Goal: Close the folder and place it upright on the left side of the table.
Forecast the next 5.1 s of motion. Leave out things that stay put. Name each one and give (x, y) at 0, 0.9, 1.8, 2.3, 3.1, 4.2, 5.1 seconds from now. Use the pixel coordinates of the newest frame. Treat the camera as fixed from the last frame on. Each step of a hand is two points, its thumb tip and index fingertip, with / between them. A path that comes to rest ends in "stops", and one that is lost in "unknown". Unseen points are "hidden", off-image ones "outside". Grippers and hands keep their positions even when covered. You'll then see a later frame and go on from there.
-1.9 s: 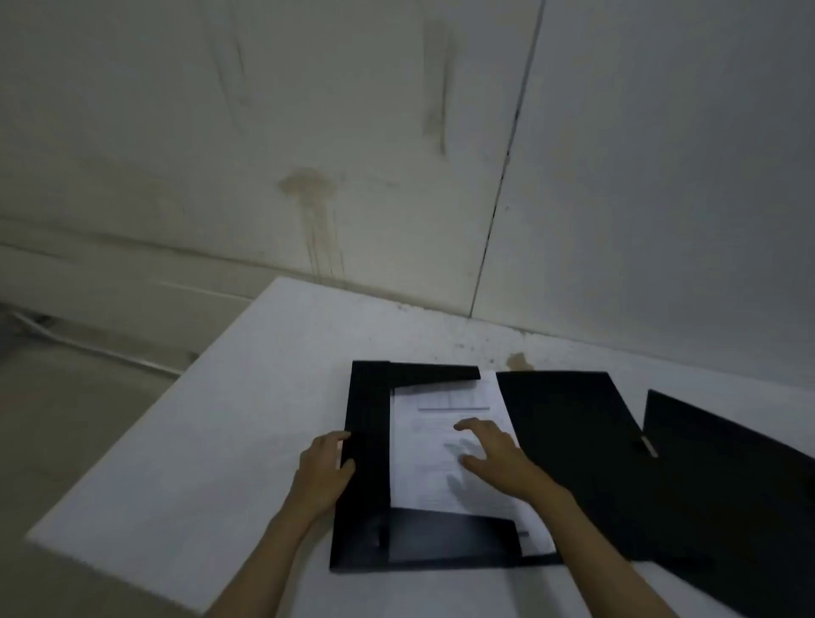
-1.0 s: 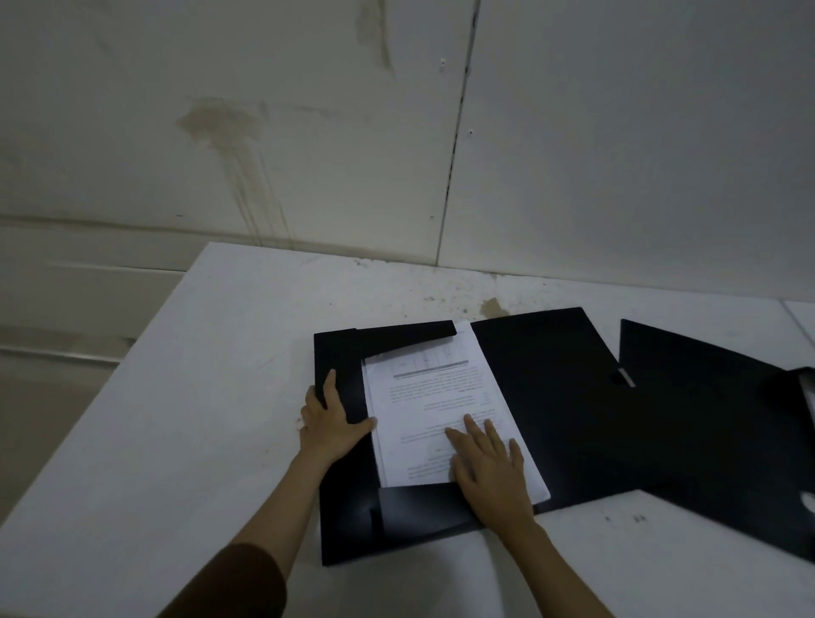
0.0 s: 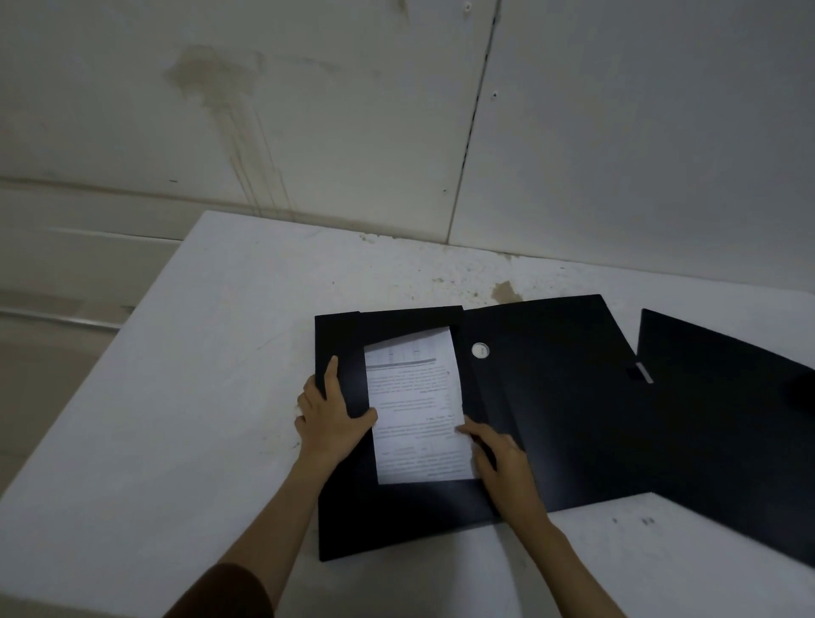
black box folder: (474, 418) (472, 377) (405, 384) (405, 382) (398, 390) (334, 291) (145, 281)
stack of printed white papers: (416, 408) (413, 377) hidden hidden hidden hidden hidden
left hand: (378, 408)/(329, 356) (350, 372)/(325, 346) (339, 405)/(315, 379) (359, 409)/(345, 365) (457, 466)/(446, 447) (223, 341)/(185, 311) (59, 332)/outside
right hand: (476, 449)/(460, 425) (594, 424)/(619, 405) (458, 483)/(429, 448) (429, 481)/(433, 462) (495, 405)/(524, 369) (393, 308)/(426, 225) (162, 362)/(132, 284)

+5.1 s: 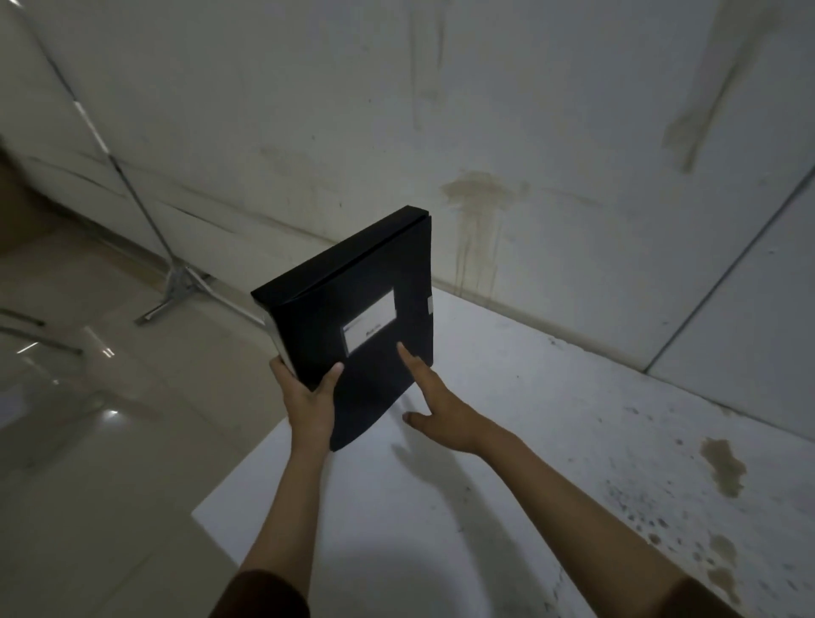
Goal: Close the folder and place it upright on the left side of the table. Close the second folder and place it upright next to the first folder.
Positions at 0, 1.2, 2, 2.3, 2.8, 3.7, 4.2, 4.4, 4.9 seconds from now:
black box folder: (357, 325) (413, 279) (420, 270) stops
left hand: (342, 363)/(301, 347) (403, 325)/(385, 310) (423, 307)/(383, 277) (446, 382)/(423, 372) (675, 548)/(667, 545) outside outside outside outside
right hand: (399, 412)/(400, 343) (420, 315)/(419, 239) (447, 264)/(436, 192) (553, 364)/(544, 332) outside outside outside outside outside

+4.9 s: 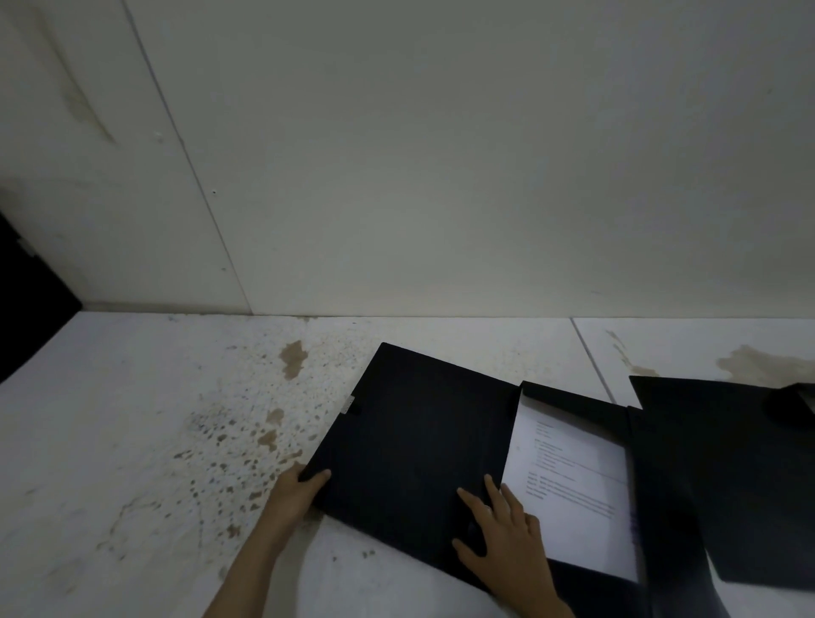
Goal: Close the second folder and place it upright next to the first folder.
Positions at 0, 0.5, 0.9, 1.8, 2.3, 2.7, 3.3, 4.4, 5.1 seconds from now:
black box folder: (507, 478) (484, 469) (501, 468) (404, 436) (442, 455) (444, 463) (446, 456) (289, 425) outside
left hand: (328, 473)/(321, 468) (339, 405)/(334, 400) (412, 444)/(402, 415) (325, 477)/(347, 483) (392, 516)/(429, 462) (432, 555)/(444, 489) (397, 498)/(373, 442) (202, 451)/(202, 452) outside
right hand: (445, 543)/(456, 482) (392, 545)/(406, 458) (404, 490)/(411, 435) (376, 535)/(377, 468) (538, 396)/(502, 387) (494, 476)/(514, 439) (482, 485)/(523, 447) (373, 429)/(401, 390) outside/(6, 365)

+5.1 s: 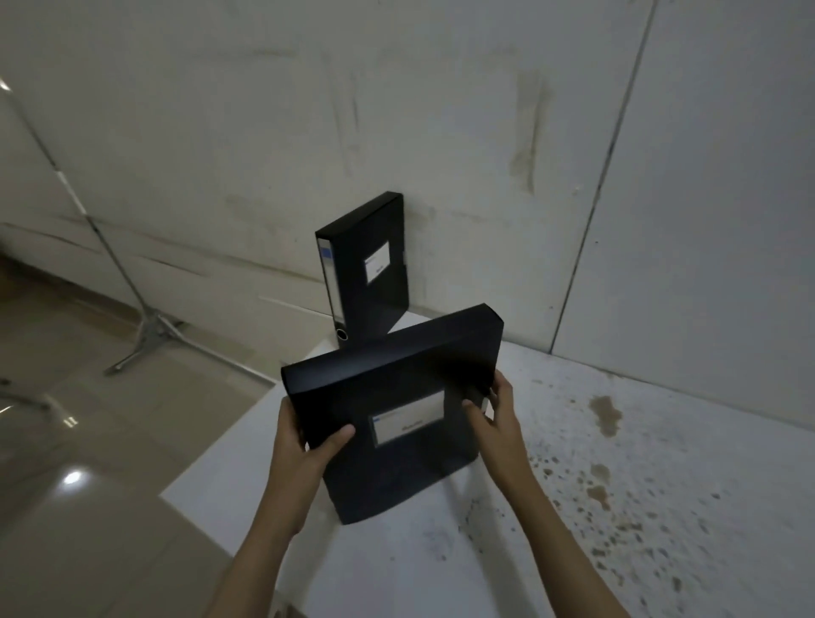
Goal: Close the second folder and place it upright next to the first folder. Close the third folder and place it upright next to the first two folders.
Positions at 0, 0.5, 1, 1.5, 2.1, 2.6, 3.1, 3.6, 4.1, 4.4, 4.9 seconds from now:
black box folder: (397, 410) (384, 392) (396, 332) (395, 296) (395, 291) (393, 285) (387, 284) stops
left hand: (355, 424)/(320, 380) (366, 399)/(311, 356) (378, 317)/(346, 292) (383, 292)/(343, 263) (385, 285)/(338, 264) (389, 282)/(346, 246) (596, 432)/(591, 406) outside outside outside outside
right hand: (460, 404)/(483, 365) (359, 376)/(345, 321) (371, 304)/(357, 276) (383, 271)/(369, 246) (378, 279)/(373, 220) (384, 279)/(397, 232) (698, 492)/(674, 476) outside outside outside outside

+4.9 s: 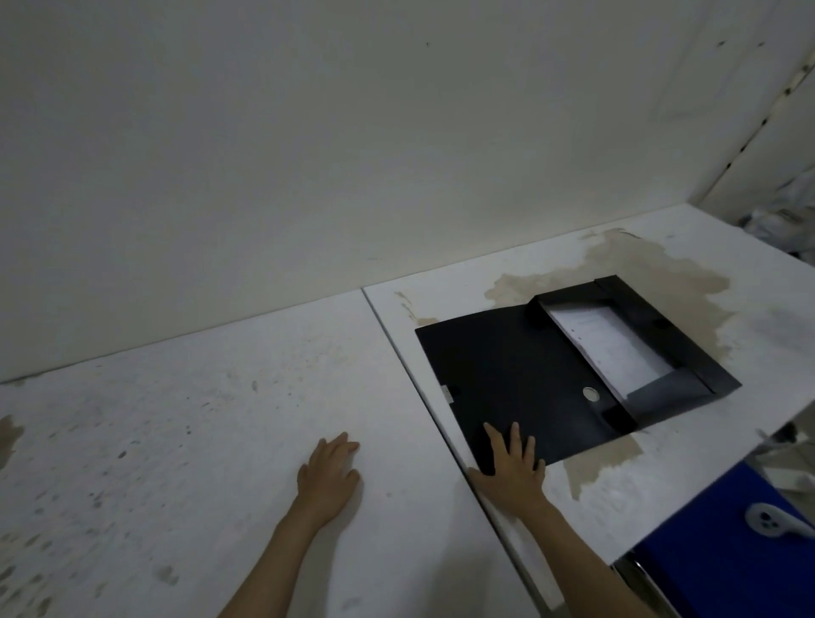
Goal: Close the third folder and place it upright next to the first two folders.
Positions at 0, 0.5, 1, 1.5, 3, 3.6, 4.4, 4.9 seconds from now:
black box folder: (573, 370) (576, 365) (515, 384) (359, 429) (424, 426) (205, 581) outside outside
left hand: (352, 463)/(355, 435) (367, 450)/(372, 429) (367, 400)/(371, 402) (164, 425)/(199, 422) (381, 495)/(373, 448) outside outside unknown
right hand: (468, 469)/(485, 422) (468, 468)/(469, 420) (390, 457)/(367, 422) (399, 484)/(382, 466) (457, 435)/(474, 396) (292, 556)/(310, 491) outside outside

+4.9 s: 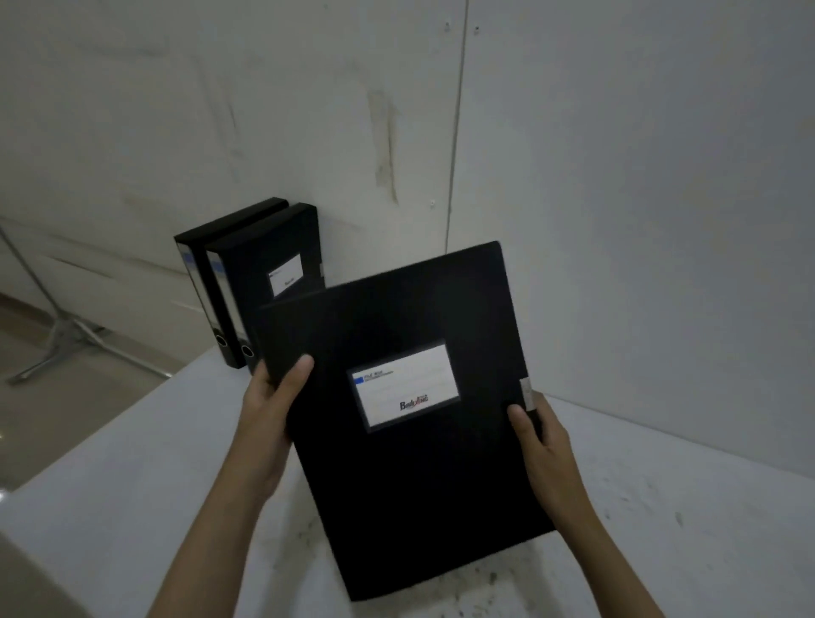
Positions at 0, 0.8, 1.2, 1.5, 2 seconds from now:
black box folder: (410, 420) (233, 324) (266, 286) (274, 273) (277, 273)
left hand: (310, 363)/(312, 338) (214, 327)/(187, 326) (256, 303)/(231, 297) (268, 284)/(229, 264) (273, 293)/(226, 270)
right hand: (508, 405)/(497, 399) (242, 325)/(254, 270) (260, 288)/(245, 257) (274, 274)/(261, 249) (282, 274)/(272, 237)

